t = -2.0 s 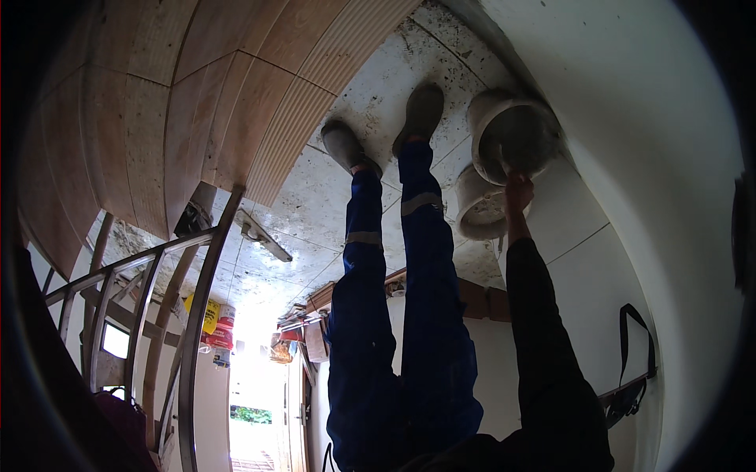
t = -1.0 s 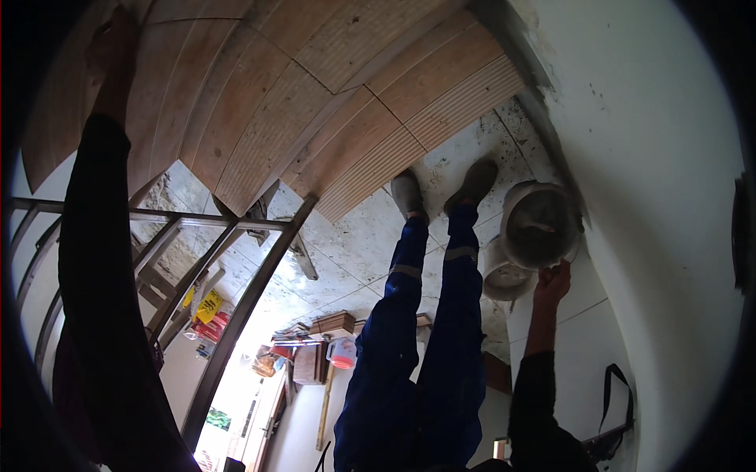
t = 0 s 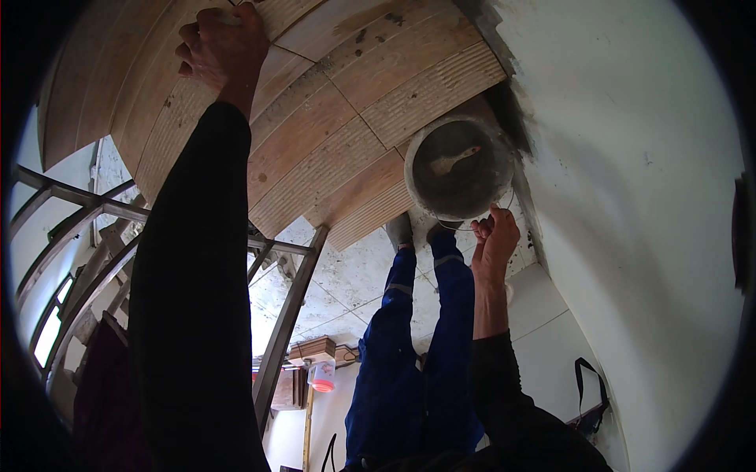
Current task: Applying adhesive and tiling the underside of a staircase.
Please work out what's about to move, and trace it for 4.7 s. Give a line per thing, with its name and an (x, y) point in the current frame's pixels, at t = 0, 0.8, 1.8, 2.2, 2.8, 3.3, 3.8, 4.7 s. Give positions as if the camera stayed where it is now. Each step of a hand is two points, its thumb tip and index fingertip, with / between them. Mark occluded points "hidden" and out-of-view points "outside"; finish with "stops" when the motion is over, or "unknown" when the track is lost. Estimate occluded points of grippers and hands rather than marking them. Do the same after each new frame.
wooden-handled paintbrush: (452, 160) (453, 174) (438, 182) (439, 181) (449, 160) (457, 25) outside outside
small worn sponge: (233, 18) (226, 28) (230, 29) (227, 32) (224, 33) (225, 36) (235, 33) (235, 39)
left hand: (243, 8)/(216, 10) (239, 16)/(217, 17) (239, 21)/(220, 18) (240, 23)/(221, 20) (240, 25)/(218, 22) (245, 26)/(219, 22) (253, 26)/(226, 21) (254, 31)/(225, 24)
right hand: (494, 205)/(493, 217) (457, 169)/(455, 163) (445, 188)/(448, 192) (443, 192)/(445, 199) (460, 187)/(462, 179) (530, 44)/(504, 48) outside outside

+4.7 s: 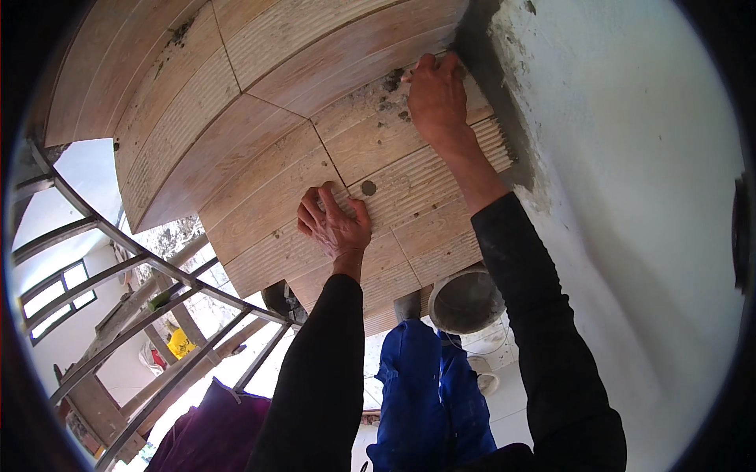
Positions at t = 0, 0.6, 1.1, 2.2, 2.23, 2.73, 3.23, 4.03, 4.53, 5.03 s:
wooden-handled paintbrush: (421, 71) (440, 108) (463, 120) (478, 131) (477, 132) (480, 135) (482, 146) (484, 155) (499, 173) (500, 185)
right hand: (410, 76)/(427, 68) (431, 107)/(445, 98) (444, 132)/(458, 124) (465, 160)/(465, 143) (467, 159)/(468, 143) (472, 160)/(474, 147) (466, 161)/(470, 151) (469, 174)/(478, 164) (475, 195)/(483, 182) (490, 194)/(502, 192)

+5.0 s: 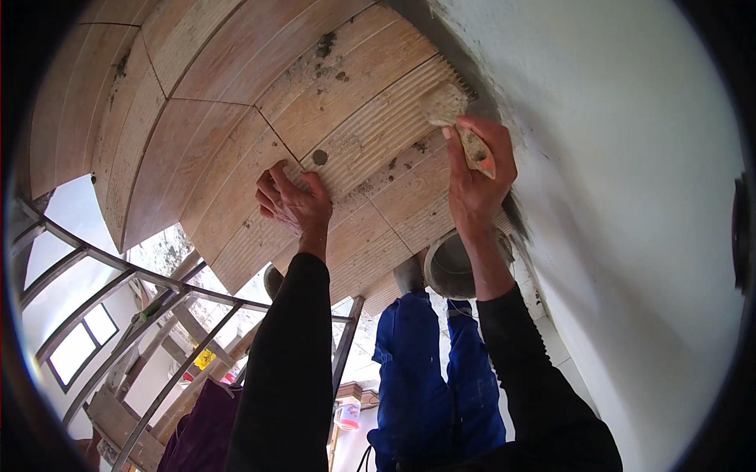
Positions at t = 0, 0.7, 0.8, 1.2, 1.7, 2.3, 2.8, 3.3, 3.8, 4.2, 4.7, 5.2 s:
wooden-handled paintbrush: (456, 120) (450, 85) (451, 90) (447, 84) (460, 91) (466, 98) (468, 107) (471, 110) (478, 121) (475, 119) (483, 131) (476, 171)
right hand: (448, 134)/(458, 127) (445, 97)/(452, 86) (450, 101)/(457, 92) (447, 93)/(454, 83) (454, 95)/(463, 87) (462, 105)/(473, 99) (471, 118)/(481, 111) (471, 118)/(479, 113) (477, 129)/(485, 124) (477, 129)/(485, 122) (481, 141)/(489, 134) (483, 189)/(492, 182)

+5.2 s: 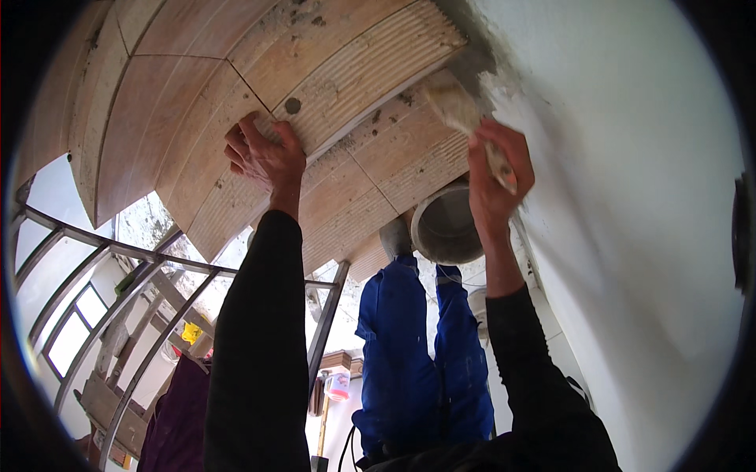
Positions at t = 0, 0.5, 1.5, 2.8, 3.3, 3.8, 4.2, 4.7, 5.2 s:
wooden-handled paintbrush: (465, 119) (470, 212) (449, 233) (382, 138) (405, 112) (439, 86) stops
right hand: (473, 140)/(483, 131) (465, 210)/(465, 208) (457, 237)/(455, 232) (397, 159)/(393, 142) (408, 125)/(410, 107) (436, 101)/(439, 87) (443, 102)/(446, 88) (438, 101)/(440, 88) (438, 104)/(438, 95)

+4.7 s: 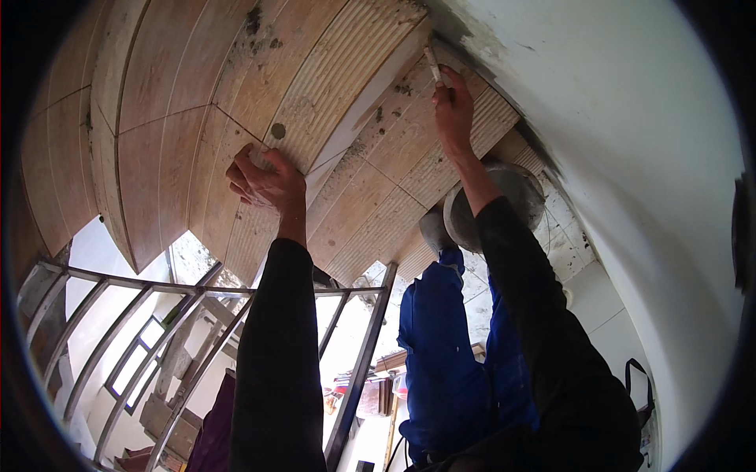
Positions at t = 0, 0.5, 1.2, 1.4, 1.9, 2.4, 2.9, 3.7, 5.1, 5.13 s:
wooden-handled paintbrush: (433, 66) (440, 69) (445, 63) (440, 63) (437, 74) (396, 112) (358, 195) (507, 201) (490, 202) (486, 193)
small worn sponge: (259, 157) (262, 155) (265, 154) (265, 154) (257, 159) (266, 153) (264, 158) (273, 145) (271, 155) (271, 155)
left hand: (268, 149)/(250, 146) (270, 148)/(252, 145) (273, 147)/(255, 144) (273, 148)/(255, 144) (265, 152)/(249, 148) (272, 145)/(256, 142) (272, 149)/(254, 145) (282, 137)/(265, 133) (279, 147)/(259, 144) (281, 146)/(259, 143)
right hand: (439, 83)/(438, 69) (443, 86)/(441, 76) (448, 65)/(440, 71) (444, 72)/(447, 82) (444, 78)/(437, 87) (397, 133)/(397, 127) (380, 202)/(371, 193) (500, 211)/(501, 203) (515, 202)/(521, 188) (520, 191)/(519, 178)

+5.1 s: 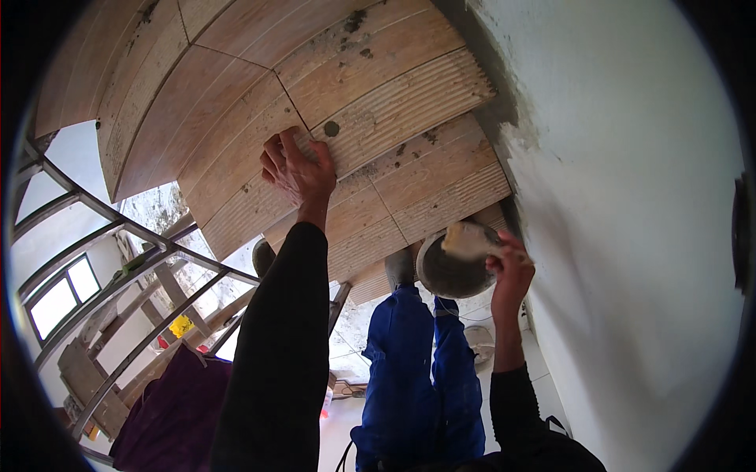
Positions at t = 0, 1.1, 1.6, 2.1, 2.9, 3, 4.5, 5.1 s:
wooden-handled paintbrush: (472, 243) (460, 103) (442, 77) (445, 60) (455, 66) (456, 66) (472, 76) (470, 81)
right hand: (501, 249)/(501, 238) (465, 117)/(464, 112) (440, 104)/(426, 85) (443, 89)/(430, 74) (464, 92)/(455, 72) (463, 91)/(454, 72) (467, 93)/(459, 82) (473, 102)/(463, 90)

